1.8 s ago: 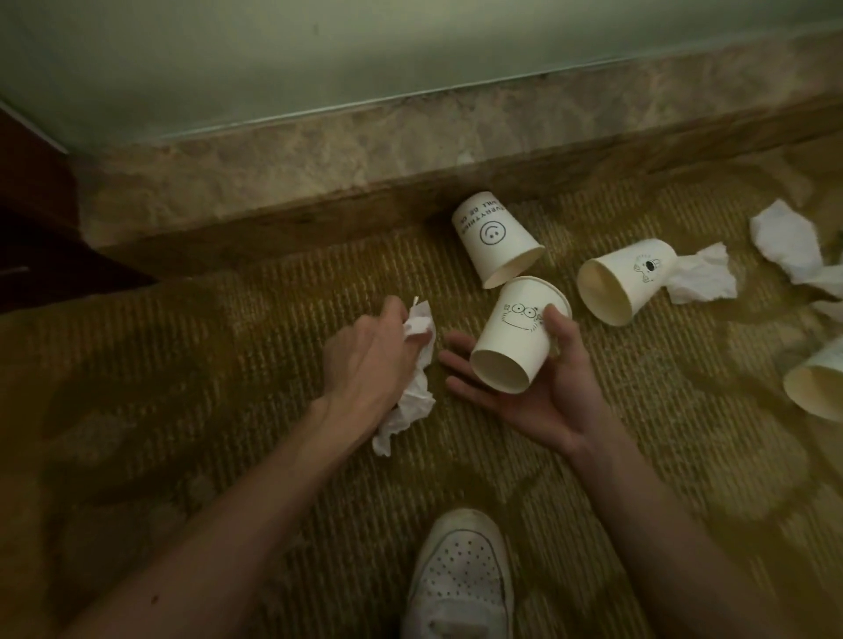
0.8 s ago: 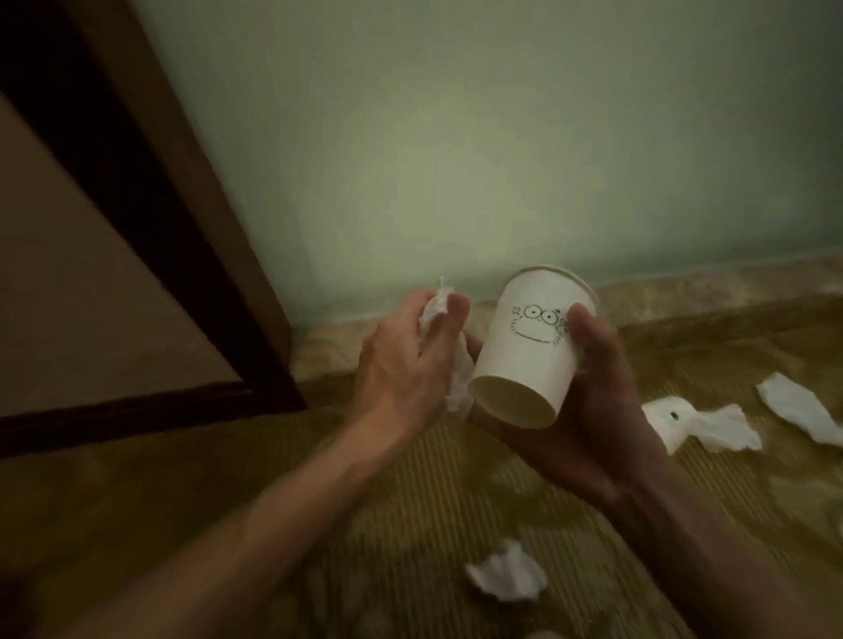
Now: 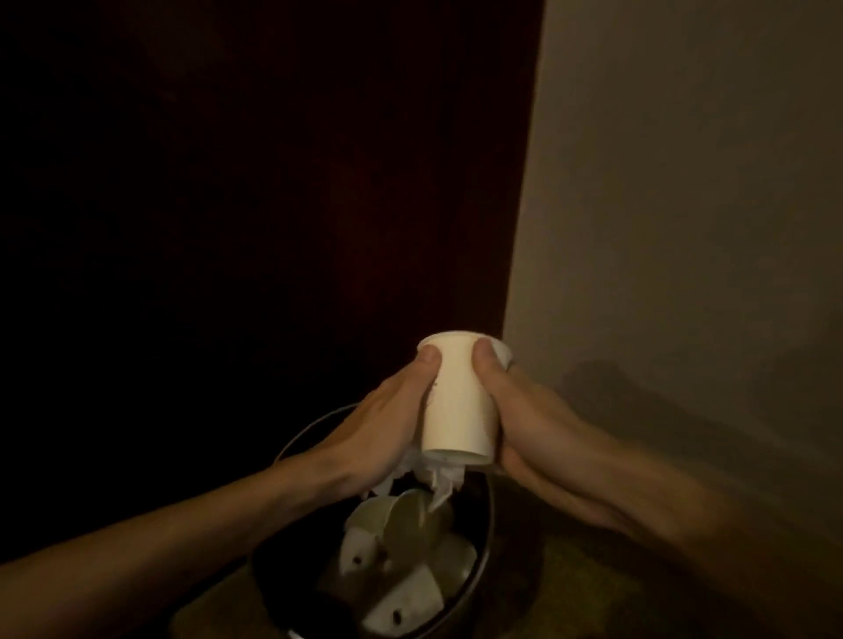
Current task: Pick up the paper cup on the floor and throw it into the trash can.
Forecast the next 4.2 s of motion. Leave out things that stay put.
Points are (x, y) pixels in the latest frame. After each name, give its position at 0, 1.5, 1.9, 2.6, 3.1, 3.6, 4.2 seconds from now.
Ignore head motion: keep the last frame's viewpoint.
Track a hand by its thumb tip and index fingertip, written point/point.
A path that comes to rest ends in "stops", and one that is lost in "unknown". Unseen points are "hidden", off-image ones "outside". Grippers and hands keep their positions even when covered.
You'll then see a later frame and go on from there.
left hand: (440, 342)/(472, 362) outside outside outside outside unknown
right hand: (465, 339)/(458, 354) outside outside unknown

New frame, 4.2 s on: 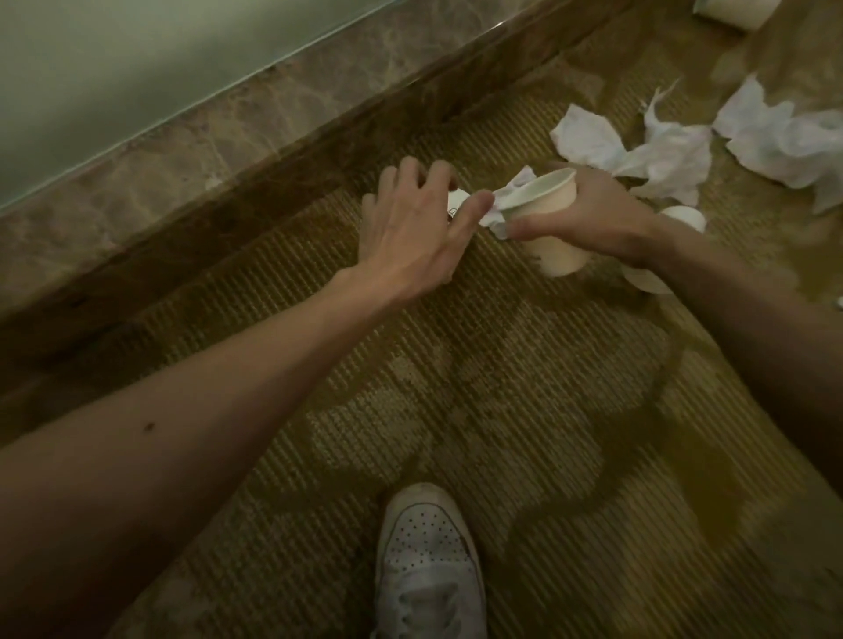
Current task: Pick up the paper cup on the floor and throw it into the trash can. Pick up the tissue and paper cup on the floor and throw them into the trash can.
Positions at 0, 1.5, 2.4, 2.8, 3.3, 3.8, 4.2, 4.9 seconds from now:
smiley paper cup: (547, 219) (14, 164) hidden hidden hidden hidden hidden hidden
koala paper cup: (456, 204) outside hidden hidden hidden hidden hidden hidden
left hand: (484, 191)/(454, 188) outside unknown
right hand: (502, 228)/(517, 196) outside unknown

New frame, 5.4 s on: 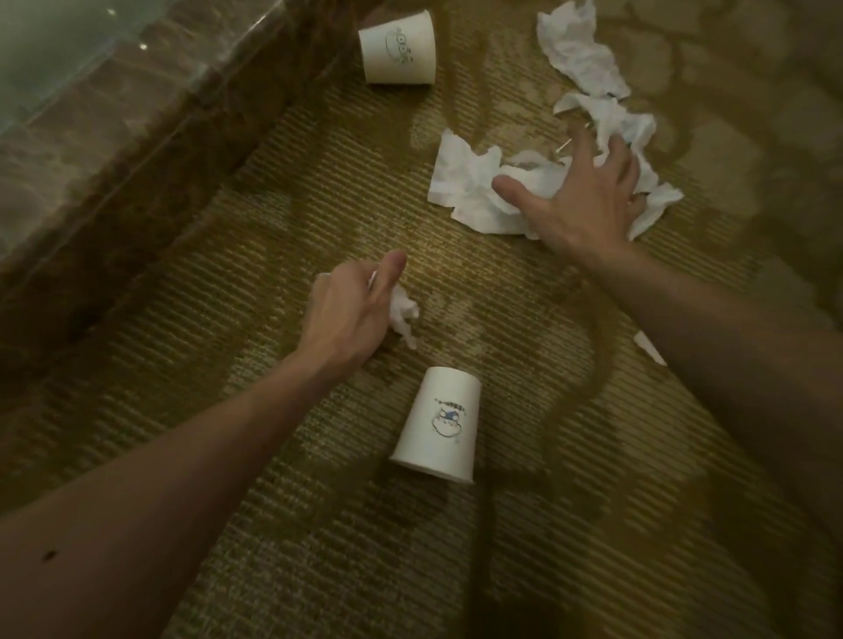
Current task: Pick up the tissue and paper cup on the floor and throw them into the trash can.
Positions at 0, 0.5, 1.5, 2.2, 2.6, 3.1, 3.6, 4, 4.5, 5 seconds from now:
crumpled white tissue bunch: (399, 310) (404, 282) (396, 294) (349, 329) (384, 316) (494, 380) (489, 430) (438, 465) (279, 537) hidden
paper cup with blue logo: (440, 424) (440, 424) (440, 424) (440, 424) (440, 424) (440, 424) (440, 424) (532, 453) (339, 542) hidden
torn white tissue piece: hidden hidden (396, 209) (397, 193) (391, 266) hidden hidden hidden hidden hidden
small white tissue with tail: (648, 347) (648, 347) (648, 347) (648, 347) (648, 347) (648, 347) (607, 380) (565, 413) (394, 527) hidden
left hand: (399, 248)/(388, 309) (391, 213)/(387, 277) (419, 266)/(418, 321) (352, 279)/(325, 250) (397, 256)/(348, 209) (543, 350)/(497, 364) (557, 367)/(494, 408) (499, 387)/(459, 426) (373, 470)/(353, 460) unknown
right hand: (498, 179)/(571, 137) (495, 210)/(518, 204) (440, 197)/(340, 279) (372, 205)/(384, 221) (395, 214)/(373, 285) (576, 279)/(455, 335) (647, 314)/(647, 335) (569, 363)/(535, 384) (421, 460)/(295, 483) unknown

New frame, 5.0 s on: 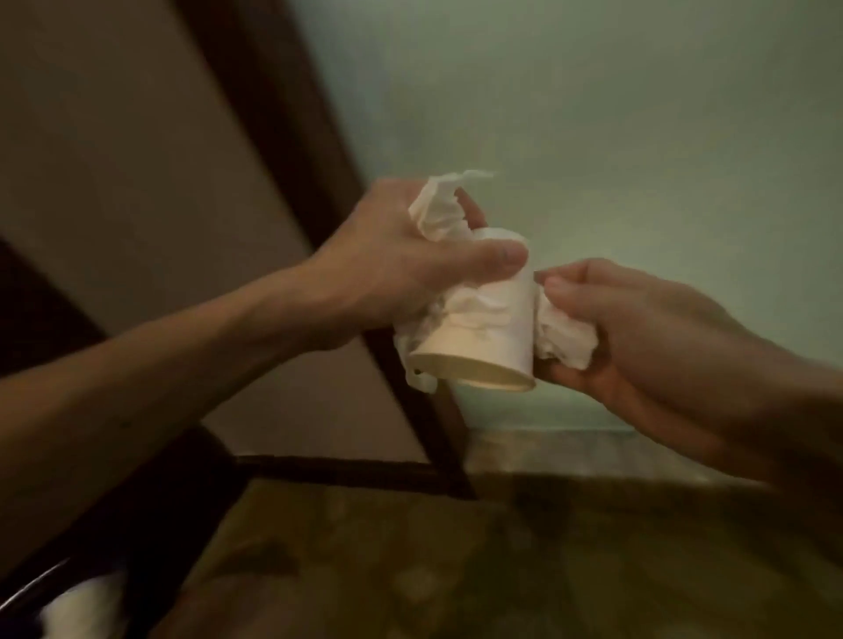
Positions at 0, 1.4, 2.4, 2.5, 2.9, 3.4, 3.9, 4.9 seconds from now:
crumpled white tissue bunch: (441, 270) outside hidden hidden hidden hidden hidden hidden
paper cup with blue logo: (481, 314) outside hidden hidden hidden hidden hidden hidden
left hand: (514, 260)/(479, 254) outside unknown
right hand: (543, 278)/(514, 284) outside unknown

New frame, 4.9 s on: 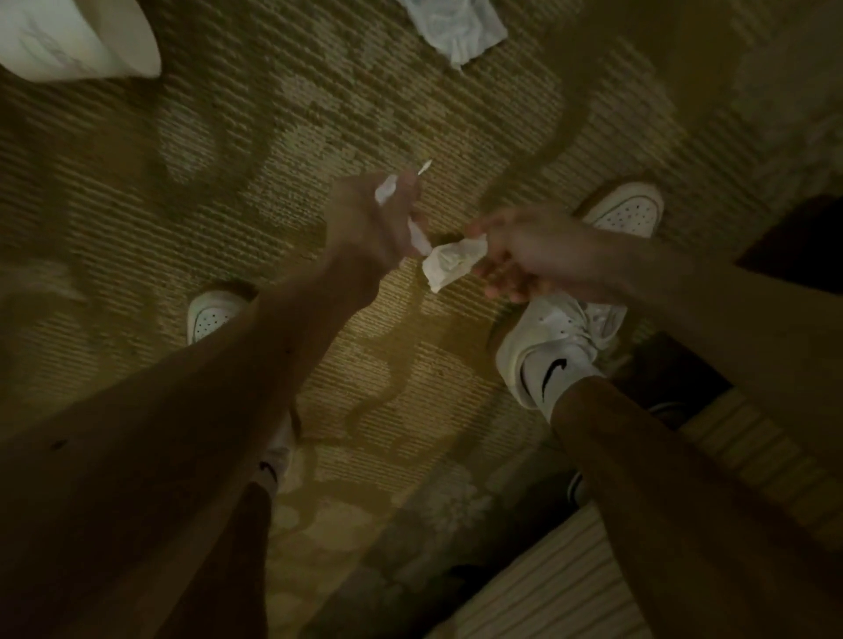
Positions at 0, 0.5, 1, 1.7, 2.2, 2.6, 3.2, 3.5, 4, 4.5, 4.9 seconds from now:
paper cup with green doodle: (79, 37) (79, 37) (79, 37) (79, 37) (79, 37) (79, 37) (79, 37) (50, 17) (129, 155) hidden hidden
long white tissue: (454, 28) (454, 28) (454, 28) (454, 28) (454, 28) outside (269, 61) (46, 154) (12, 202) hidden hidden
small folded tissue scrap: (453, 261) (419, 259) (354, 232) (342, 214) hidden hidden hidden hidden hidden hidden hidden
cotton swab: (424, 167) (424, 167) (381, 205) (377, 176) (358, 186) (343, 195) (318, 208) hidden hidden hidden hidden
left hand: (407, 172)/(416, 213) (408, 187)/(432, 230) (346, 217)/(363, 237) (358, 178)/(366, 207) outside outside (280, 43)/(295, 98) (28, 132)/(18, 145) outside/(7, 181) unknown
right hand: (479, 245)/(459, 238) (420, 236)/(400, 249) (401, 209)/(396, 192) (388, 183)/(397, 201) (458, 34)/(442, 45) outside (302, 10)/(267, 116) (39, 44)/(66, 67) (44, 116)/(85, 139) unknown

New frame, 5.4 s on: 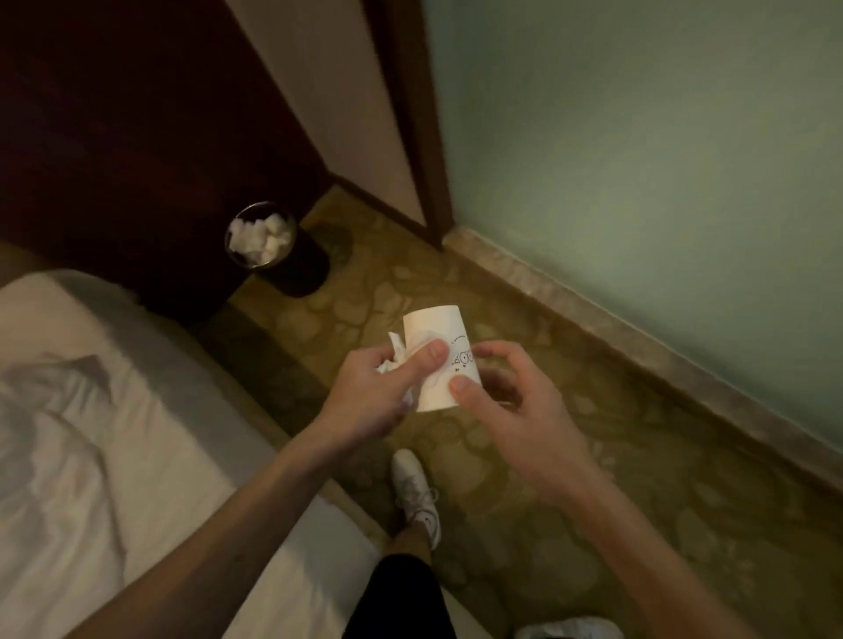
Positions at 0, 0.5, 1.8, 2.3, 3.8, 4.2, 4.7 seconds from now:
paper cup with green doodle: (440, 357) (250, 280) (289, 256) stops
long white tissue: (396, 361) (172, 262) (250, 234) (239, 218) stops
cotton swab: hidden hidden (304, 320) (304, 320) (315, 332) (311, 316) (255, 232)
left hand: (440, 346)/(437, 360) (187, 245)/(198, 260) (268, 250)/(259, 249) (238, 231)/(229, 237) (317, 326)/(313, 329) (313, 319)/(312, 325) (259, 234)/(260, 237)
right hand: (453, 379)/(463, 350) (201, 256)/(224, 251) (267, 246)/(275, 250) (260, 234)/(263, 234) (308, 334)/(315, 332) (313, 323)/(311, 323) (266, 236)/(266, 236)

